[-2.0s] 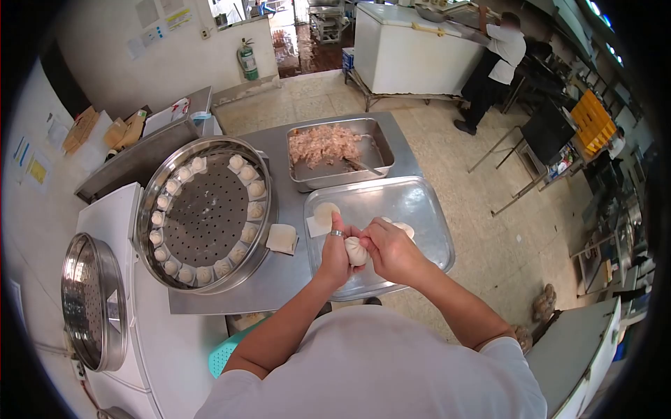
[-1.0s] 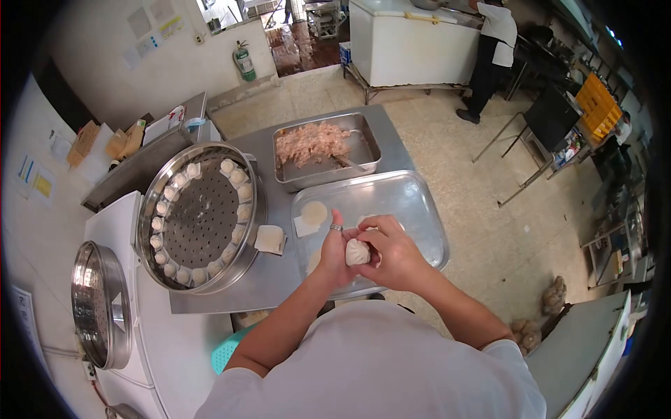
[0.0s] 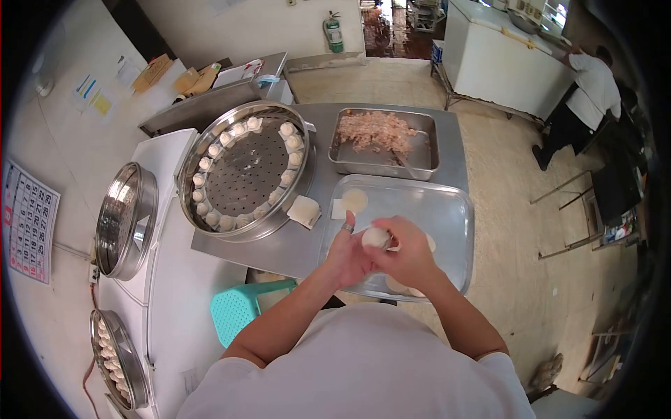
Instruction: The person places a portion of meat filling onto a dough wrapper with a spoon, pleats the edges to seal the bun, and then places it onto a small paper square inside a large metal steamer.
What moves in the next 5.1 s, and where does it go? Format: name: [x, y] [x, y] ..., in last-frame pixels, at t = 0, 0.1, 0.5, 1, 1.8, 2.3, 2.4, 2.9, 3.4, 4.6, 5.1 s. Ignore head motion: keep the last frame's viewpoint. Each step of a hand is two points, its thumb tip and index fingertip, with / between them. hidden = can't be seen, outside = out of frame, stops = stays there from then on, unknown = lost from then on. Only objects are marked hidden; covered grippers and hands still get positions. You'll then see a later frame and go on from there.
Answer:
pleated bun: [376, 239] [368, 216] [303, 188] [312, 210] [399, 253] [412, 270] [404, 270] [392, 269] [406, 230] [380, 207] [379, 208]
small paper square: [304, 211] [304, 211] [304, 211] [304, 211] [325, 207] [339, 205] [337, 201] [387, 208] [384, 211] [371, 217] [356, 206]
left hand: [348, 210]/[392, 229] [332, 204]/[379, 223] [284, 186]/[318, 199] [300, 191]/[318, 200] [343, 213]/[339, 196] [338, 199]/[331, 194] [336, 194]/[331, 194] [388, 197]/[388, 193] [362, 221]/[373, 214] [356, 223]/[370, 212] [327, 239]/[332, 227]
right hand: [371, 250]/[374, 226] [360, 225]/[364, 204] [298, 180]/[302, 177] [304, 195]/[303, 195] [399, 246]/[394, 243] [412, 265]/[409, 260] [402, 266]/[401, 261] [383, 267]/[390, 258] [395, 230]/[406, 222] [378, 217]/[381, 198] [380, 217]/[379, 199]

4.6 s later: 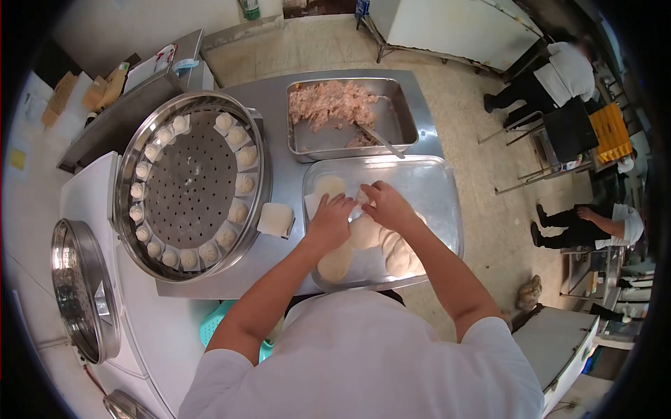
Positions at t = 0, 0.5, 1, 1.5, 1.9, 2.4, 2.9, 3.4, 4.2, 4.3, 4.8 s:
pleated bun: [364, 196] [364, 197] [330, 190] [195, 121] stops
small paper square: [355, 207] [340, 204] [320, 199] [188, 131] [196, 124] stops
left hand: [343, 220]/[354, 204] [321, 251]/[322, 237] [280, 268]/[277, 256] [170, 244]/[164, 235] [171, 245]/[166, 234] [170, 245]/[164, 234] [171, 245]/[167, 235] [177, 246]/[172, 237] [143, 242]/[139, 236] [139, 238]/[136, 232] [145, 236]/[143, 230]
right hand: [366, 209]/[363, 186] [368, 207]/[362, 187] [326, 196]/[324, 181] [188, 128]/[192, 111] [196, 121]/[196, 109] [185, 120]/[191, 110] [178, 110]/[182, 103] [255, 159]/[262, 165] [273, 196]/[278, 200] [245, 206]/[251, 203] [217, 243]/[216, 232]

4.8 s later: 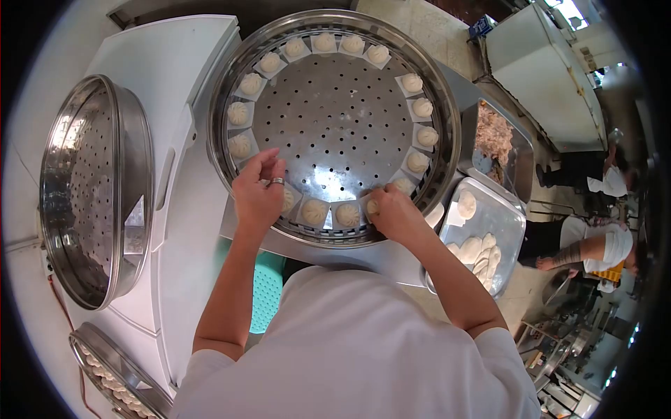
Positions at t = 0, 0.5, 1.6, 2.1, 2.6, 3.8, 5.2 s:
right hand: [377, 215]/[376, 200] [377, 212]/[378, 194] [420, 169]/[417, 152] [421, 169]/[419, 157] [430, 142]/[424, 130] [402, 200]/[401, 183] [423, 95]/[428, 79]

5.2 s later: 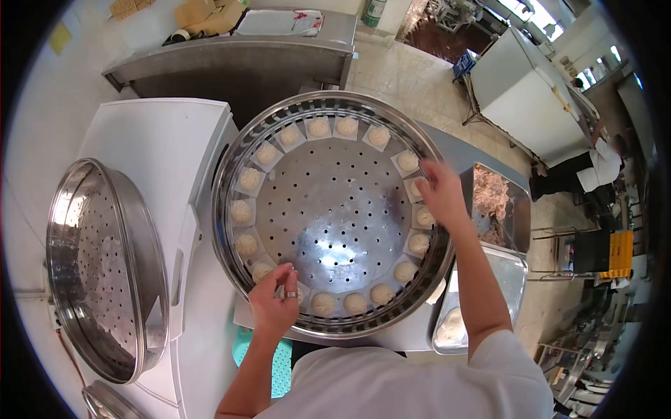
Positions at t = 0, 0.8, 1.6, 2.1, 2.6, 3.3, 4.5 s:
left hand: [291, 275]/[287, 266] [292, 276]/[287, 265] [290, 274]/[285, 265] [290, 277]/[285, 267] [237, 295]/[247, 275] [246, 285]/[254, 273] [259, 279]/[261, 271]
right hand: [420, 184]/[424, 164] [430, 241]/[430, 236] [429, 243]/[429, 238] [427, 243]/[426, 237] [427, 242]/[426, 238] [429, 241]/[428, 235] [429, 185]/[433, 173]

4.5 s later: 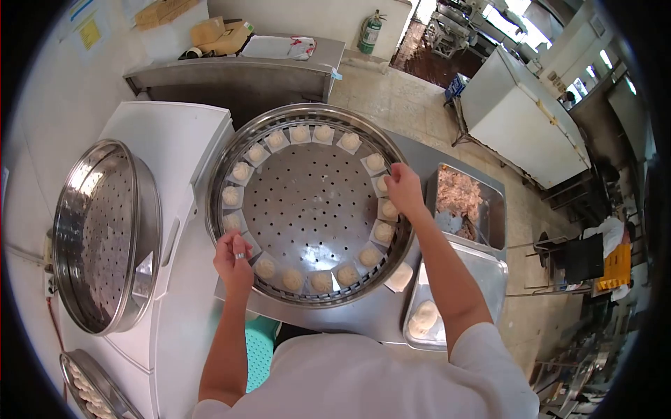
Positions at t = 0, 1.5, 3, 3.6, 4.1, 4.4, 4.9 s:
right hand: [388, 176]/[392, 167] [387, 207]/[392, 201] [383, 235]/[384, 223] [369, 263]/[370, 249] [353, 267]/[353, 249] [344, 281]/[344, 267] [321, 291]/[315, 275]

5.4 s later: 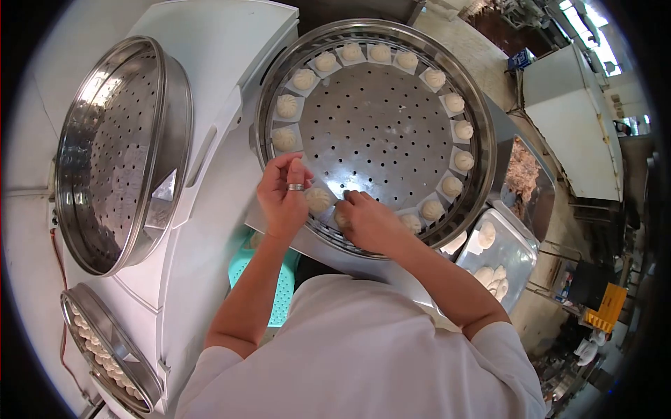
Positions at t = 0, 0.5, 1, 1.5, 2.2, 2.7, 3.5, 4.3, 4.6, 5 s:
pleated bun on paper: [343, 217] [346, 200] [351, 176] [358, 141] stops
pleated bun on paper: [318, 200] [315, 199] hidden hidden hidden hidden hidden [344, 201] [344, 201] hidden
left hand: [295, 161]/[299, 157] [257, 161]/[274, 155] [220, 159]/[241, 147] [212, 154]/[234, 143] [276, 175]/[295, 167] [305, 171]/[310, 167] [321, 171]/[321, 167] stops
right hand: [350, 228]/[345, 207] [324, 214]/[320, 190] [301, 189]/[297, 164] [287, 164]/[285, 141] [284, 116]/[280, 91] [299, 84]/[300, 66] [325, 65]/[324, 51] [355, 58]/[348, 45] [377, 37]/[371, 24] [438, 59]/[435, 51]

